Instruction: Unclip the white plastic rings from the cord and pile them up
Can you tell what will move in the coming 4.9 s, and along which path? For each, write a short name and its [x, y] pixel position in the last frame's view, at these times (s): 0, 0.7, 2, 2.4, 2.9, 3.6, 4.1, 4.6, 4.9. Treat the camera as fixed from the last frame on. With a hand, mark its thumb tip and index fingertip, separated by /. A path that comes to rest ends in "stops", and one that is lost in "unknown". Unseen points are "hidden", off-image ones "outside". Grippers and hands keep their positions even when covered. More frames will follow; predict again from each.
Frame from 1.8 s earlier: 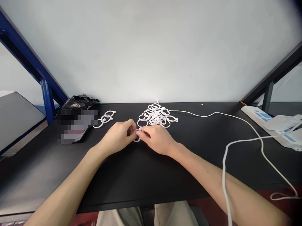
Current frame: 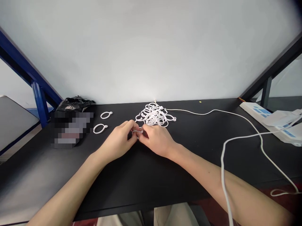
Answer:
white plastic ring: [100, 129] [100, 129] [139, 136] [134, 138] [141, 128] stops
white plastic ring: [106, 115] [106, 115] [106, 115] [106, 115] [106, 115] [106, 114] [120, 116] [143, 131] [140, 129]
left hand: [136, 133]/[137, 132] [134, 124]/[131, 127] [137, 129]/[140, 124] [138, 130]/[140, 129] [143, 144]/[139, 124] [114, 118]/[109, 110] [122, 120]/[120, 124] [140, 131]/[143, 129] [136, 125]/[140, 121]
right hand: [138, 133]/[143, 137] [143, 127]/[147, 133] [141, 129]/[144, 133] [142, 133]/[148, 139] [156, 116]/[162, 125] [152, 118]/[156, 126] [148, 118]/[153, 124] [144, 128]/[147, 133] [144, 127]/[149, 134]

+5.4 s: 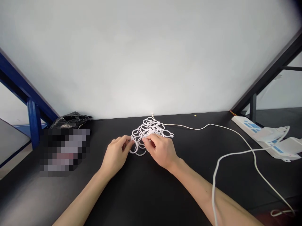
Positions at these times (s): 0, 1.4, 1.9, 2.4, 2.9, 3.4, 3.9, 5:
white plastic ring: [134, 146] [127, 145] [124, 143] [132, 150] [130, 152] [131, 153] [132, 154] [112, 142]
left hand: [133, 141]/[131, 144] [125, 145]/[124, 143] [125, 141]/[125, 142] [128, 143]/[131, 144] [128, 144]/[132, 142] [134, 153]/[134, 143] [136, 155]/[134, 146] [119, 141]/[117, 134]
right hand: [145, 138]/[148, 145] [146, 139]/[150, 128] [145, 137]/[148, 128] [131, 153]/[129, 141] [135, 153]/[127, 149] [137, 148]/[131, 148] [134, 150]/[135, 151] [137, 149]/[134, 148]

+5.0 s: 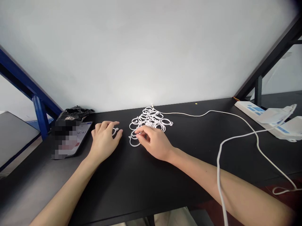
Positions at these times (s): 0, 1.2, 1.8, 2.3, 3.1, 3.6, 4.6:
white plastic ring: [135, 141] [137, 136] [131, 137] [133, 138] [110, 130] stops
white plastic ring: [115, 131] [125, 134] [95, 136] stops
white plastic ring: hidden hidden hidden hidden [132, 135] [136, 136] [112, 129]
left hand: [121, 130]/[119, 125] [126, 129]/[129, 126] [138, 141]/[138, 131] [138, 141]/[138, 132] [132, 130]/[132, 136] [138, 143]/[136, 145] [116, 132]/[113, 130]
right hand: [138, 135]/[136, 135] [142, 137]/[137, 129] [139, 134]/[137, 136] [139, 134]/[137, 136] [136, 138]/[136, 139] [137, 135]/[136, 132] [144, 134]/[145, 136]

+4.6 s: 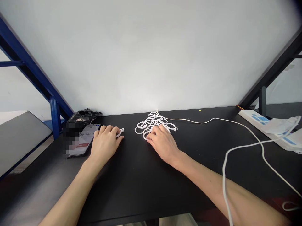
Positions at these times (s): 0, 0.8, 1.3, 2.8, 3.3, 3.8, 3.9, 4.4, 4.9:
white plastic ring: [147, 135] [139, 142] [138, 143] [136, 138] [118, 131] stops
left hand: [122, 135]/[119, 133] [136, 135]/[138, 133] [137, 136]/[140, 141] [139, 139]/[139, 132] [138, 136]/[137, 139] [137, 136]/[140, 137] [137, 137]/[140, 138] [141, 139]/[144, 139] [147, 149]/[147, 143]
right hand: [149, 139]/[149, 141] [143, 145]/[139, 143] [143, 142]/[138, 133] [142, 142]/[141, 135] [145, 143]/[144, 145] [143, 140]/[141, 133] [143, 141]/[140, 137] [143, 140]/[142, 142] [146, 139]/[145, 144]

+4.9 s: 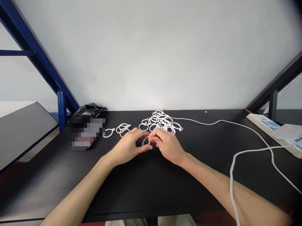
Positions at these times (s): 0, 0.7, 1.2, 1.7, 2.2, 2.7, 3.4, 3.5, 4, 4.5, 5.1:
white plastic ring: hidden [148, 137] [146, 136] [147, 133] [146, 132] [145, 132] [146, 133] [144, 132] [150, 133] [149, 135] [140, 132]
left hand: [152, 147]/[151, 140] [138, 132]/[137, 128] [144, 139]/[143, 141] [142, 134]/[143, 136] [143, 135]/[143, 137] [142, 132]/[142, 138] [141, 132]/[143, 137] [140, 131]/[141, 135] [144, 135]/[146, 138] [148, 140]/[148, 133] [140, 136]/[142, 124]
right hand: [150, 137]/[149, 141] [156, 139]/[158, 140] [154, 140]/[156, 141] [154, 140]/[155, 138] [153, 141]/[156, 140] [152, 141]/[156, 140] [153, 140]/[157, 141] [154, 139]/[158, 141] [152, 131]/[150, 128] [153, 131]/[152, 133] [151, 135]/[152, 130]

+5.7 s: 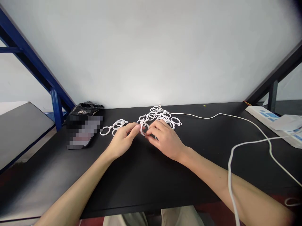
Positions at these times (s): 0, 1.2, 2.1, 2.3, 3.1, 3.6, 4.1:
white plastic ring: [144, 129] [143, 135] [144, 131] [144, 134] [140, 132] [126, 131] hidden
white plastic ring: hidden hidden hidden hidden hidden [162, 127] [151, 131]
left hand: [142, 126]/[143, 134] [148, 140]/[148, 130] [148, 138]/[147, 132] [147, 139]/[147, 129] [144, 134]/[143, 126] [133, 127]/[132, 121] [143, 131]/[143, 126]
right hand: [148, 134]/[147, 137] [150, 131]/[145, 133] [149, 139]/[147, 140] [151, 134]/[150, 131] [151, 130]/[148, 125] [162, 124]/[161, 124] [156, 124]/[152, 121]

